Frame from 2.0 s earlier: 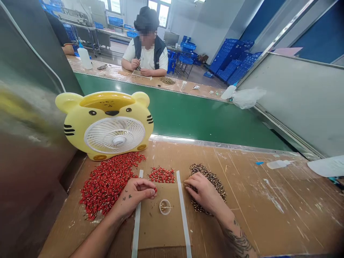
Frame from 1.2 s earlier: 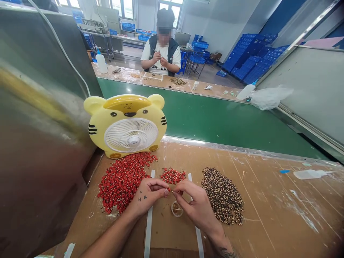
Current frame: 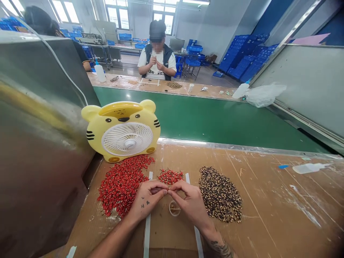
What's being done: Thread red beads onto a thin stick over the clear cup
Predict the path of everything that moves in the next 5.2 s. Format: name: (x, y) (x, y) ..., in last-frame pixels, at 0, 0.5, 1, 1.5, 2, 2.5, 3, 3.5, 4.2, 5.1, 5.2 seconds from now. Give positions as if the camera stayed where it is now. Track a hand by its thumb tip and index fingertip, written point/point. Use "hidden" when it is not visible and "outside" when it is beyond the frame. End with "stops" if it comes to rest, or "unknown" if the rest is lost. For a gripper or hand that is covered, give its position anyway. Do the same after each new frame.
thin wooden stick: (175, 209) (175, 209) (176, 209) (176, 208) (174, 208) (174, 207) (173, 206) (173, 206) (174, 207) (171, 187) (171, 188)
small red bead: hidden hidden hidden hidden hidden hidden hidden (156, 181) (161, 185) (164, 189) (165, 189)
left hand: (166, 191)/(169, 191) (151, 165)/(156, 164) (147, 169)/(150, 173) (150, 171)/(152, 177) (156, 172)/(161, 175) (155, 178)/(154, 173) (150, 176)/(147, 173) (157, 181)/(155, 179) (162, 187)/(161, 183) (165, 191)/(165, 189) (166, 192)/(166, 190)
right hand: (170, 191)/(170, 192) (188, 199)/(187, 201) (181, 212)/(180, 211) (180, 208)/(179, 211) (177, 207)/(179, 213) (177, 201)/(178, 206) (177, 204)/(178, 209) (178, 204)/(180, 211) (177, 205)/(180, 212) (180, 186)/(181, 194) (178, 187)/(179, 194)

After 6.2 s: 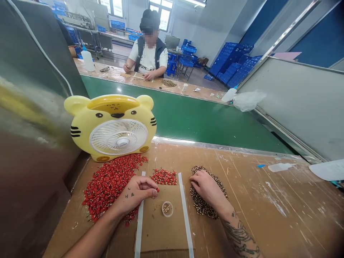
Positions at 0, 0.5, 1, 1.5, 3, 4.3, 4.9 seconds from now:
small black and gold bead: hidden hidden (192, 181) (185, 185) (160, 187) hidden hidden
left hand: (159, 193)/(158, 191) (159, 194)/(158, 191) (159, 193)/(158, 191) (159, 193)/(158, 191) (158, 189)/(159, 187) (156, 189)/(160, 191) (142, 173)/(146, 173)
right hand: (193, 181)/(191, 185) (195, 182)/(192, 186) (195, 180)/(192, 184) (188, 185)/(188, 192) (163, 189)/(159, 189) (160, 190)/(157, 191) (181, 177)/(179, 179)

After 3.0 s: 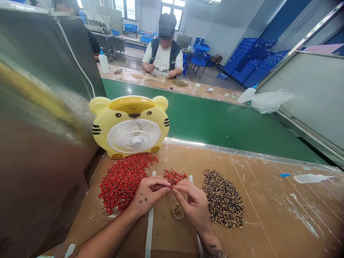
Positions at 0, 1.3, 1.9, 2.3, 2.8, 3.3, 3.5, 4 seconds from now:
left hand: (170, 190)/(171, 188) (168, 190)/(172, 192) (154, 173)/(157, 172) (150, 173)/(152, 178) (150, 179)/(154, 181) (156, 182)/(154, 189) (156, 179)/(157, 183) (164, 185)/(166, 179)
right hand: (175, 190)/(172, 190) (173, 190)/(169, 191) (193, 180)/(190, 181) (194, 179)/(190, 180) (190, 201)/(186, 202) (186, 204)/(182, 207) (186, 206)/(183, 206) (182, 205)/(182, 209)

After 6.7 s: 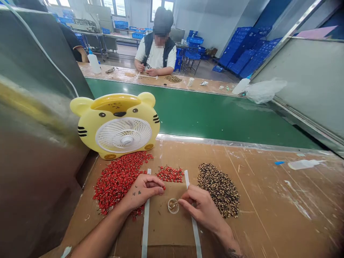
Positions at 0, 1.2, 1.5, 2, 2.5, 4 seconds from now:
small black and gold bead: hidden (192, 181) (170, 186) hidden hidden hidden
left hand: (165, 191)/(165, 188) (166, 190)/(165, 187) (164, 189)/(165, 186) (163, 189)/(167, 187) (163, 189)/(166, 187) (148, 174)/(150, 178)
right hand: (182, 198)/(186, 205) (195, 181)/(193, 184) (174, 189)/(169, 190) (168, 189)/(166, 191) (169, 189)/(165, 189) (181, 200)/(181, 205)

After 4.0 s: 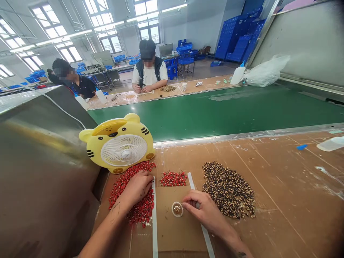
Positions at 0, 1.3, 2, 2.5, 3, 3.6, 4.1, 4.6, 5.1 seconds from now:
thin wooden stick: (180, 208) (177, 208) (176, 199) (172, 194) (177, 210) stops
small black and gold bead: hidden hidden hidden hidden hidden (204, 177) (192, 181) (165, 190) hidden
left hand: (150, 182)/(154, 186) (163, 195)/(164, 193) (165, 196)/(165, 193) (166, 197)/(166, 195) (166, 197)/(166, 194) (164, 196)/(165, 194) (164, 195)/(164, 192) (163, 192)/(165, 192) (162, 192)/(166, 192)
right hand: (183, 203)/(184, 208) (180, 206)/(185, 215) (182, 195)/(185, 204) (177, 191)/(179, 198) (181, 208)/(186, 214) (205, 177)/(204, 182) (194, 181)/(193, 185) (167, 191)/(167, 194) (166, 193)/(166, 196)

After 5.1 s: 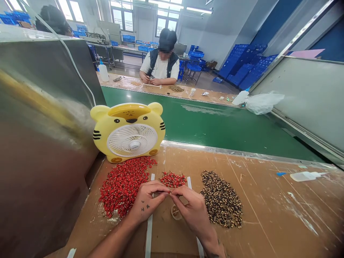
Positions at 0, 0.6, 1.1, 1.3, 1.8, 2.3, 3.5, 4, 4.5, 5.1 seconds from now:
thin wooden stick: (176, 212) (176, 212) (176, 212) (176, 212) (178, 210) (176, 211) (175, 211) (176, 209) (180, 203) (175, 192)
small red bead: (170, 192) (172, 194) (180, 178) (184, 178) hidden hidden hidden hidden hidden hidden
small red bead: hidden hidden hidden hidden hidden hidden (165, 185) (166, 186) (168, 189) (169, 190)
left hand: (167, 193)/(172, 193) (171, 195)/(175, 197) (148, 175)/(151, 179) (146, 175)/(150, 179) (156, 176)/(161, 178) (145, 170)/(150, 171) (165, 182)/(167, 183) (167, 188)/(167, 186) (170, 191)/(170, 189) (170, 193)/(171, 191)
right hand: (173, 194)/(171, 197) (173, 196)/(174, 199) (181, 179)/(180, 181) (187, 180)/(185, 182) (181, 209)/(181, 213) (178, 211)/(179, 215) (178, 209)/(181, 215) (180, 207)/(182, 214) (186, 200)/(187, 207) (182, 190)/(183, 196)

